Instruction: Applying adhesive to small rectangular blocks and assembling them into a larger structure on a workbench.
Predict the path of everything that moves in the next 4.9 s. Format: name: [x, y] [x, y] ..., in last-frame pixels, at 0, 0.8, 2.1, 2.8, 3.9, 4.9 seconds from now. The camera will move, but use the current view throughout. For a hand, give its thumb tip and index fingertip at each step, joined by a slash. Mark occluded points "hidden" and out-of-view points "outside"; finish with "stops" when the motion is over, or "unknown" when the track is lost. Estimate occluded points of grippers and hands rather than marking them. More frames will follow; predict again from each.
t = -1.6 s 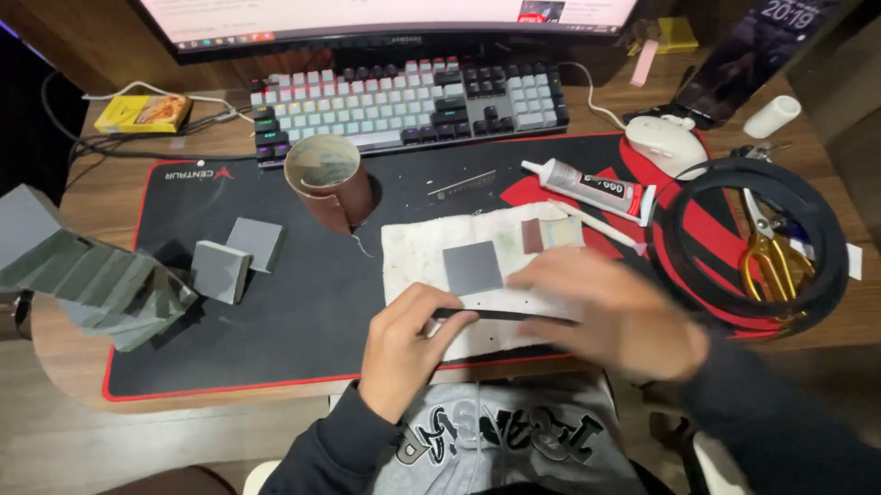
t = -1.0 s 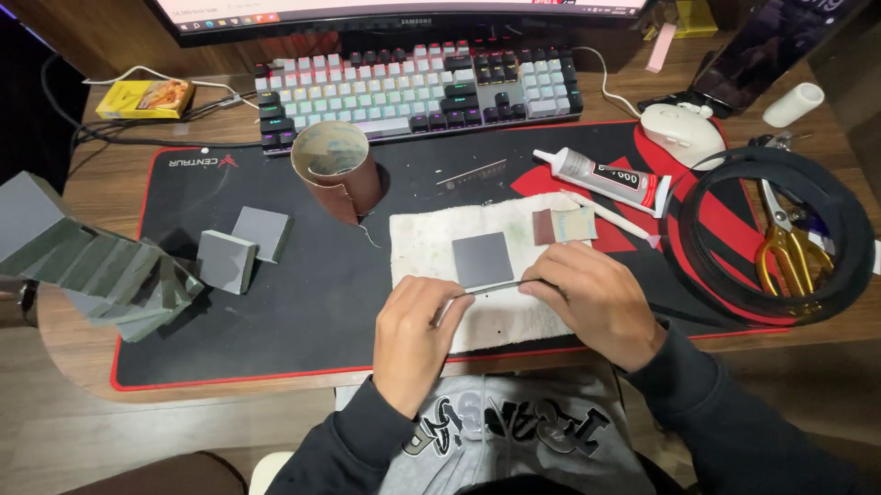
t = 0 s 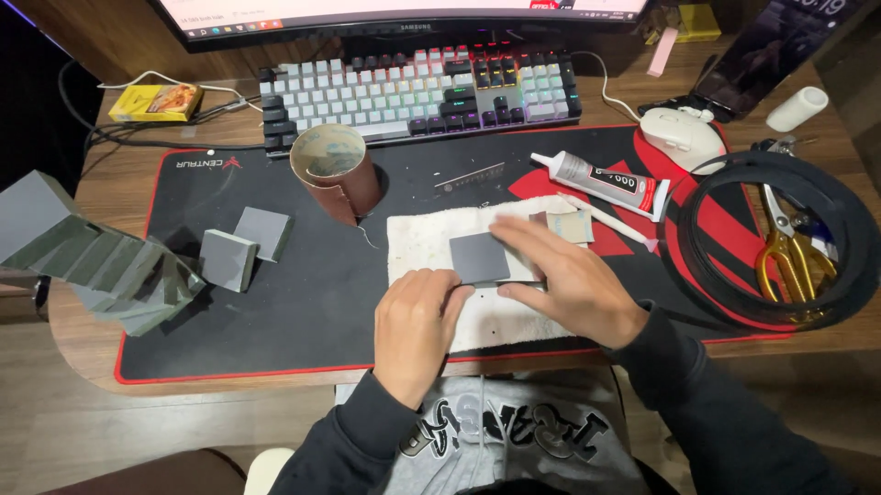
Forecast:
thin metal blade: [469, 177] [469, 177] [616, 281] [571, 311] [526, 295] [527, 293]
left hand: [467, 288]/[455, 287] [473, 285]/[476, 284] [487, 295]/[490, 298] [519, 285]/[520, 293] stops
right hand: [506, 287]/[491, 228] [490, 203]/[491, 202] [615, 285]/[608, 276] [549, 315]/[537, 340] [527, 310]/[547, 342] [527, 307]/[543, 341]

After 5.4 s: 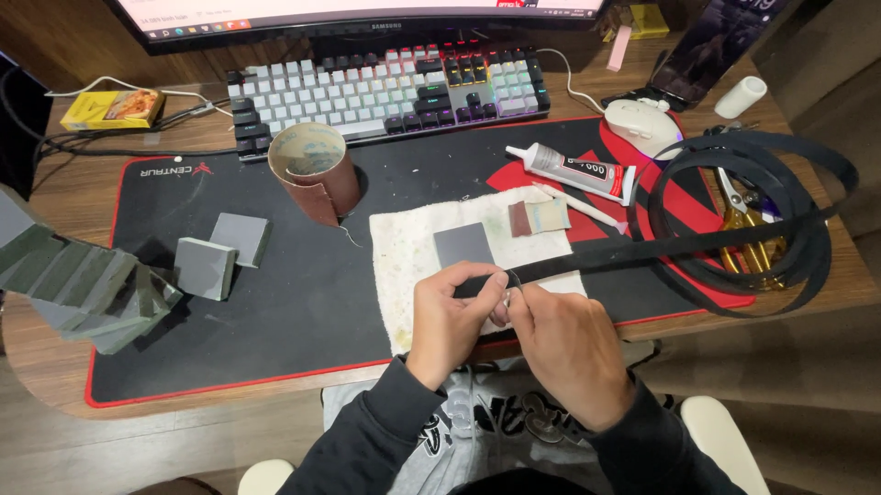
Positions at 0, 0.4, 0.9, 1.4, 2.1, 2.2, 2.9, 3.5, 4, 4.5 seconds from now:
thin metal blade: [515, 281] [522, 318] hidden hidden hidden hidden hidden hidden hidden hidden
left hand: [503, 277]/[506, 282] [495, 265]/[501, 274] [496, 267]/[504, 276] [514, 275]/[515, 284] [512, 297]/[501, 291] [517, 302]/[506, 291] [490, 269]/[482, 259] [486, 281]/[491, 268] [479, 259]/[480, 261] [419, 228]/[433, 223]
right hand: [517, 296]/[538, 329] [523, 324]/[549, 359] [589, 281]/[622, 274] [554, 290]/[553, 260] [537, 303]/[520, 315] [532, 307]/[523, 321] [519, 269]/[526, 272] [501, 253]/[503, 265] [524, 261]/[528, 267] [538, 225]/[528, 237]

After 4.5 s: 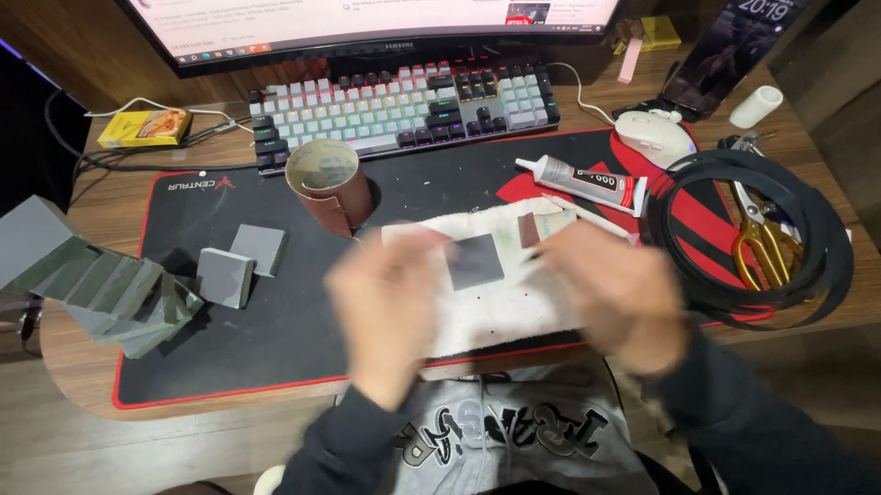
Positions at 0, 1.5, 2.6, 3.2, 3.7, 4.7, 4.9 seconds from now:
left hand: [428, 244]/[442, 239] [464, 295]/[458, 291] [465, 293]/[456, 287] [462, 284]/[452, 280] stops
right hand: [545, 242]/[537, 253] [509, 283]/[506, 280] [508, 281]/[509, 282] [504, 280]/[507, 281] [490, 278]/[483, 271] stops

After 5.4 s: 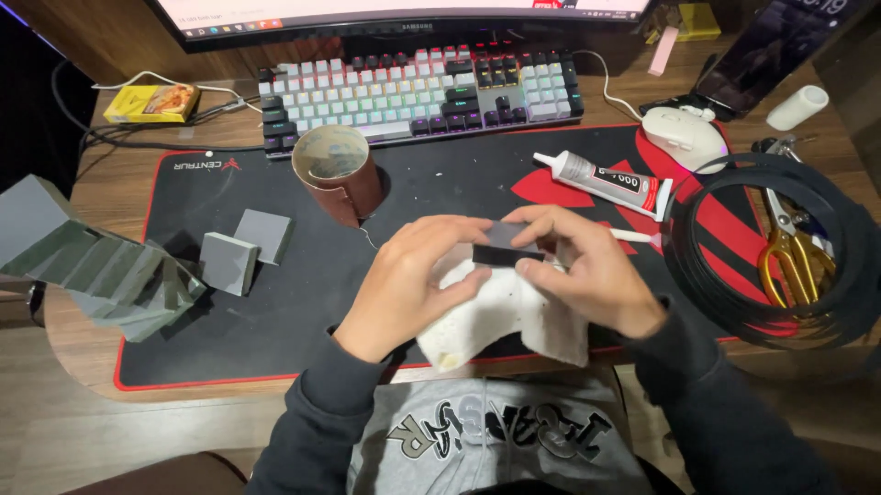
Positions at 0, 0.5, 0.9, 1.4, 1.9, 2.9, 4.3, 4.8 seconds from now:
short black strip piece: [507, 256] [510, 280] [519, 260] [512, 240] [485, 253] stops
grey square block with green edges: [505, 242] [498, 263] [512, 246] [505, 243] [485, 263] [483, 262] [480, 268] [482, 270]
left hand: [483, 271]/[490, 241] [446, 272]/[435, 204] [410, 246]/[414, 211] [480, 298]/[444, 230] [480, 272]/[474, 247] [470, 269]/[472, 250] [474, 269]/[471, 254] [477, 273]/[471, 253]
right hand: [515, 267]/[513, 242] [511, 292]/[515, 266] [523, 270]/[525, 244] [525, 252]/[518, 238] [495, 256]/[488, 244] [493, 270]/[487, 250] [493, 271]/[488, 257] [495, 270]/[489, 261]

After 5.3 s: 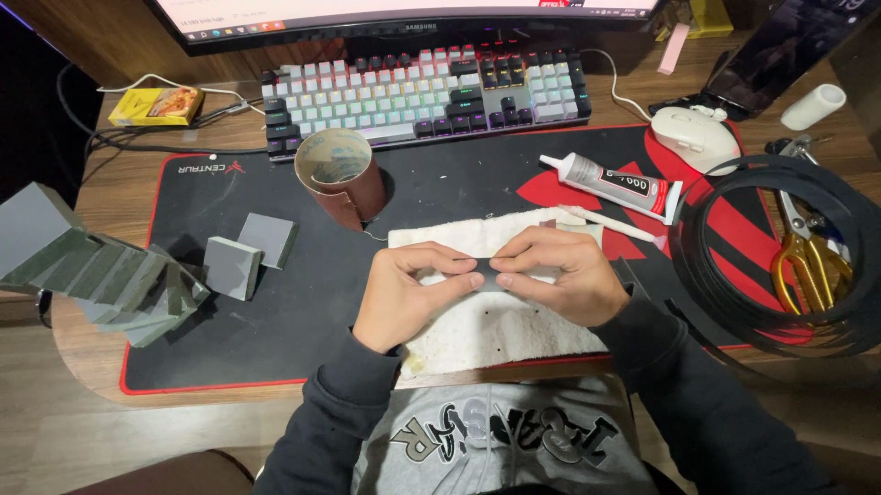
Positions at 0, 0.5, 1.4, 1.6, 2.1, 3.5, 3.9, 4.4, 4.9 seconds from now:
short black strip piece: [485, 265] [488, 270] [485, 279] [484, 276] [475, 251] [414, 252] stops
B-7000 glue tube: [619, 186] [619, 186] [619, 186] [619, 186] [612, 191] [495, 346] [500, 327] [507, 310] [540, 269]
small white glue cap: [549, 159] [549, 159] [549, 159] [549, 159] [549, 163] [433, 320] [427, 297] [421, 274] [416, 256]
left hand: [482, 283]/[476, 263] [481, 280]/[475, 268] [485, 289]/[481, 255] [486, 284]/[483, 256] [465, 258]/[463, 238] [453, 344]/[432, 314] [405, 321]/[450, 300] [368, 256]/[334, 322] [415, 265]/[418, 260]
right hand: [496, 277]/[492, 272] [496, 281]/[496, 280] [498, 287]/[500, 291] [498, 287]/[499, 286] [577, 179]/[571, 165] [474, 383]/[451, 301] [477, 362]/[453, 286] [483, 341]/[462, 270] [543, 298]/[534, 191]

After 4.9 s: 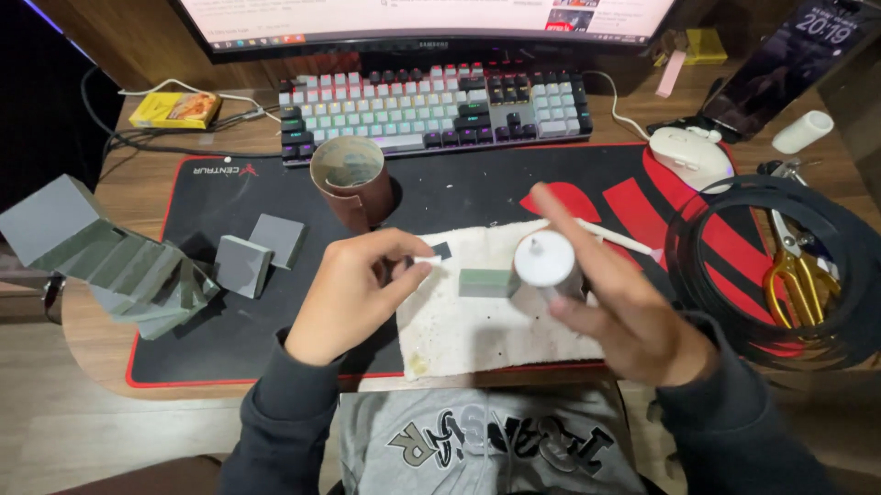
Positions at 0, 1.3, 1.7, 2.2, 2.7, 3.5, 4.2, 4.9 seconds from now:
B-7000 glue tube: [548, 275] [595, 248] [576, 252] [573, 261] [570, 261] [569, 262] [572, 261] [575, 257]
left hand: [427, 267]/[430, 262] [498, 300]/[494, 281] stops
right hand: [552, 299]/[545, 199] [557, 232]/[511, 264] [505, 257]/[513, 258] [503, 264]/[504, 257] [502, 265]/[500, 258] [502, 261]/[500, 258] [502, 265]/[504, 267] [512, 258]/[518, 267]

